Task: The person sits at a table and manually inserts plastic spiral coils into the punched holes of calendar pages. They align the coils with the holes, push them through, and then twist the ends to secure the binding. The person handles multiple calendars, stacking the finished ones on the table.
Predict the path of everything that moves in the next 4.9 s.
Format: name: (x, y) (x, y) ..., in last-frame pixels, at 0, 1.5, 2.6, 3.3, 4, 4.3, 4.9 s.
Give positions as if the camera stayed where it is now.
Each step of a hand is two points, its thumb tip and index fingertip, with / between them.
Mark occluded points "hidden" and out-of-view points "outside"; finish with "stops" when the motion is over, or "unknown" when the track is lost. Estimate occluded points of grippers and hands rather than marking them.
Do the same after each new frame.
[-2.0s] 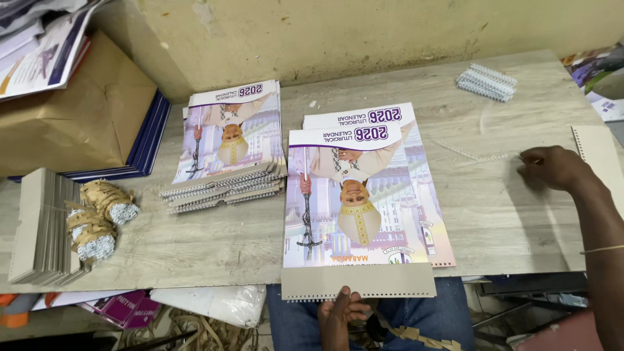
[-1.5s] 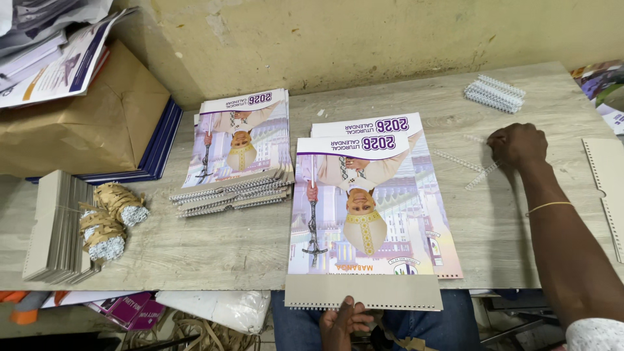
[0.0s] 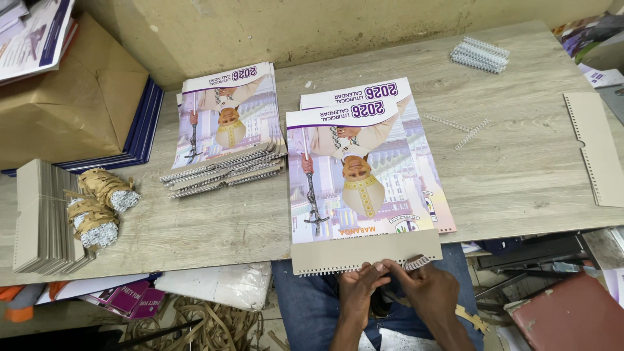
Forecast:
2026 calendar with cardboard header: (361, 187) (247, 155) (223, 117) stops
2026 liturgical calendar: (421, 151) (421, 151) (376, 156) (373, 157) stops
white binding coil: (413, 263) (309, 228) hidden hidden hidden hidden hidden
left hand: (381, 265)/(385, 267) (208, 233)/(206, 244) (403, 232)/(396, 226) (397, 220)/(392, 217) (378, 223)/(394, 220) (385, 226)/(397, 219) (395, 231)/(399, 218)
right hand: (389, 266)/(414, 286) (310, 215)/(301, 253) (419, 281)/(409, 278) (414, 227)/(409, 218) (412, 227)/(413, 227) (412, 231)/(414, 234) (417, 226)/(418, 231)

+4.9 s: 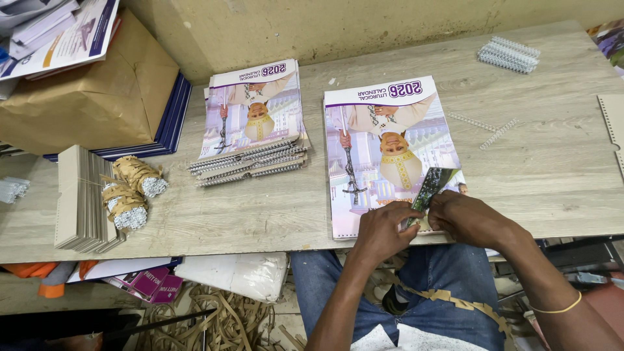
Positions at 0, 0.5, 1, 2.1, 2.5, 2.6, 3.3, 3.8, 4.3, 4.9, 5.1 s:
2026 liturgical calendar: (392, 154) (395, 157) (404, 172) (401, 181) (402, 179) (400, 177) (399, 175) stops
punched cardboard strip: (614, 127) (614, 127) (614, 127) outside (440, 243) (431, 244) (421, 242) (417, 239) (421, 239) stops
white binding coil: (472, 122) (472, 122) (472, 122) (472, 122) (472, 122) (472, 122) (472, 122) (481, 85) (498, 112) (486, 129) (483, 126)
white binding coil: (498, 134) (498, 134) (498, 134) (498, 134) (498, 134) (498, 134) (498, 134) (473, 112) (502, 139) (482, 158) (504, 143)
left hand: (417, 229)/(421, 216) (424, 237)/(408, 208) (335, 252)/(355, 256) (352, 258)/(356, 255) (339, 257)/(353, 256) (340, 259)/(352, 258) (344, 259)/(349, 257) (345, 259)/(351, 258) (347, 258)/(353, 256) (347, 258)/(352, 256) (339, 254)/(346, 254)
right hand: (439, 226)/(439, 231) (484, 173)/(451, 188) (476, 229)/(462, 210) outside (494, 261)/(476, 222) (488, 261)/(468, 225) (488, 146)/(479, 136) (490, 99)/(489, 79) (496, 104)/(500, 99) (488, 144)/(501, 150) (505, 160)/(516, 168)

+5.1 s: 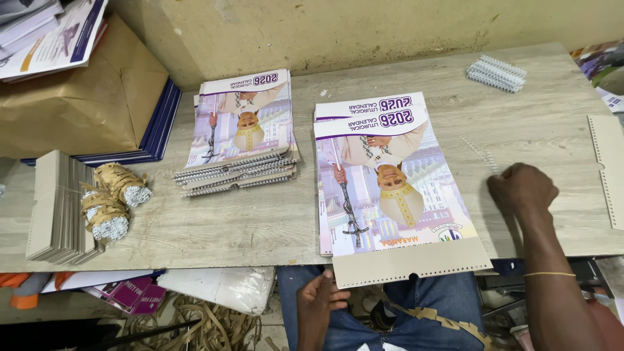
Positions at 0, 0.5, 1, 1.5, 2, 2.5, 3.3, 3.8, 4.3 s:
punched cardboard strip: (411, 262) (445, 275) (446, 285) stops
white binding coil: (471, 146) (460, 176) (450, 195) (459, 203) (437, 217) (435, 219) (429, 225) (427, 214) (432, 294)
white binding coil: (491, 164) (466, 200) (460, 223) (469, 183) (487, 223) (488, 225) (498, 228) (517, 167) (510, 153)
left hand: (328, 272)/(335, 272) (430, 218)/(411, 175) (429, 206)/(413, 172) (437, 210)/(441, 201) (453, 212)/(452, 203) (450, 211)/(451, 207) (458, 218)/(451, 207) (436, 215)/(436, 212) (395, 279)/(394, 275)
right hand: (492, 179)/(503, 188) (484, 192)/(478, 185) (459, 205)/(451, 198) (477, 199)/(464, 188) (466, 214)/(471, 201) (469, 213)/(472, 203) (477, 205)/(476, 204) (523, 167)/(520, 166) (419, 305)/(417, 309)

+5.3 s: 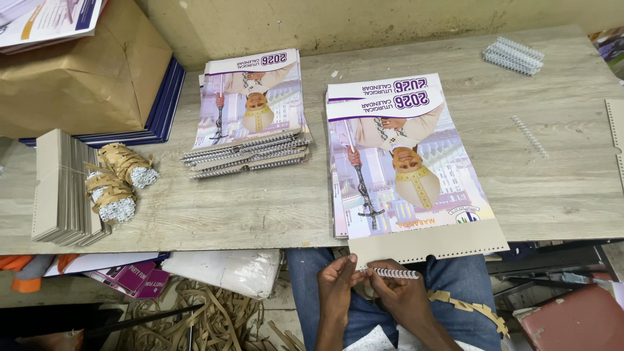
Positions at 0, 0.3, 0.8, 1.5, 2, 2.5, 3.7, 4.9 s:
punched cardboard strip: (428, 244) (429, 244) (431, 242) (429, 242) (429, 238) (420, 240) (419, 238) (412, 239)
white binding coil: (395, 273) (395, 276) (391, 274) (388, 261) (386, 258) (374, 257) stops
white binding coil: (530, 136) (530, 136) (530, 136) (530, 136) (530, 136) (531, 133) (462, 250) (461, 250)
left hand: (354, 256)/(358, 253) (355, 255)/(358, 253) (360, 258)/(363, 253) (364, 262)/(360, 255) (380, 252)/(380, 254) (387, 252)/(399, 257) (432, 250)/(433, 255) (422, 251)/(423, 258)
right hand: (369, 272)/(365, 270) (367, 272)/(364, 273) (372, 271)/(372, 268) (399, 255)/(394, 269) (412, 243)/(409, 278) (527, 154)/(532, 160) (447, 254)/(452, 258) (459, 247)/(444, 258)

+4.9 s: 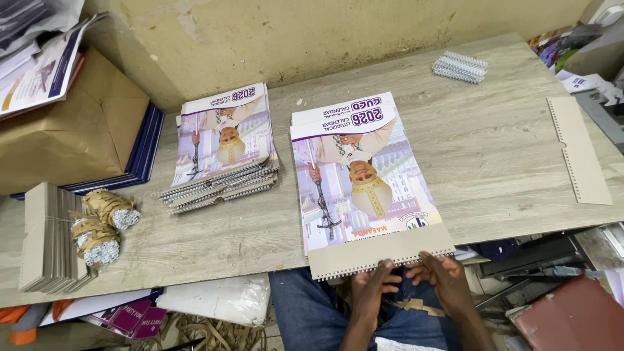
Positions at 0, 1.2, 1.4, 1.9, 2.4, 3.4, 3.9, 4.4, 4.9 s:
2026 liturgical calendar: (364, 185) (227, 140) stops
2026 liturgical calendar: (342, 108) (342, 108) (342, 108) (363, 174) stops
punched cardboard strip: (381, 252) (220, 181) stops
left hand: (386, 262)/(392, 269) (195, 184)/(200, 210) (303, 200)/(303, 209) (392, 246)/(384, 235) (385, 233)/(381, 232) (384, 234)/(380, 233) (383, 233)/(380, 234) (381, 234)/(379, 230) (375, 228)/(378, 223)
right hand: (425, 254)/(414, 267) (248, 182)/(262, 165) (318, 225)/(311, 226) (493, 245)/(484, 239) (401, 236)/(399, 246) (394, 239)/(390, 240) (393, 240)/(388, 243) (397, 223)/(414, 254) (425, 226)/(426, 226)

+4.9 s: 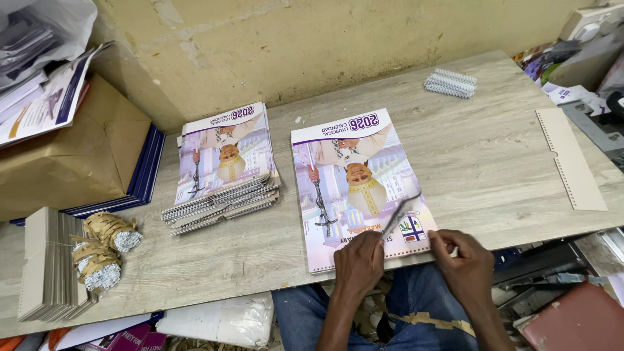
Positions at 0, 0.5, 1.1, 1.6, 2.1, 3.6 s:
2026 liturgical calendar: (359, 185) (359, 176) (360, 178) (366, 194) (364, 207) (363, 201)
punched cardboard strip: (570, 159) (570, 159) (570, 159) (570, 159) (562, 158) (394, 263)
left hand: (377, 241)/(380, 236) (359, 278)/(373, 272) (350, 293)/(333, 271) (322, 269)/(329, 268) (329, 293)/(332, 289) (322, 288)/(332, 286)
right hand: (427, 237)/(428, 237) (405, 227)/(405, 249) (407, 233)/(410, 250) (418, 243)/(417, 264) (559, 182)/(594, 205) (447, 272)/(424, 235)

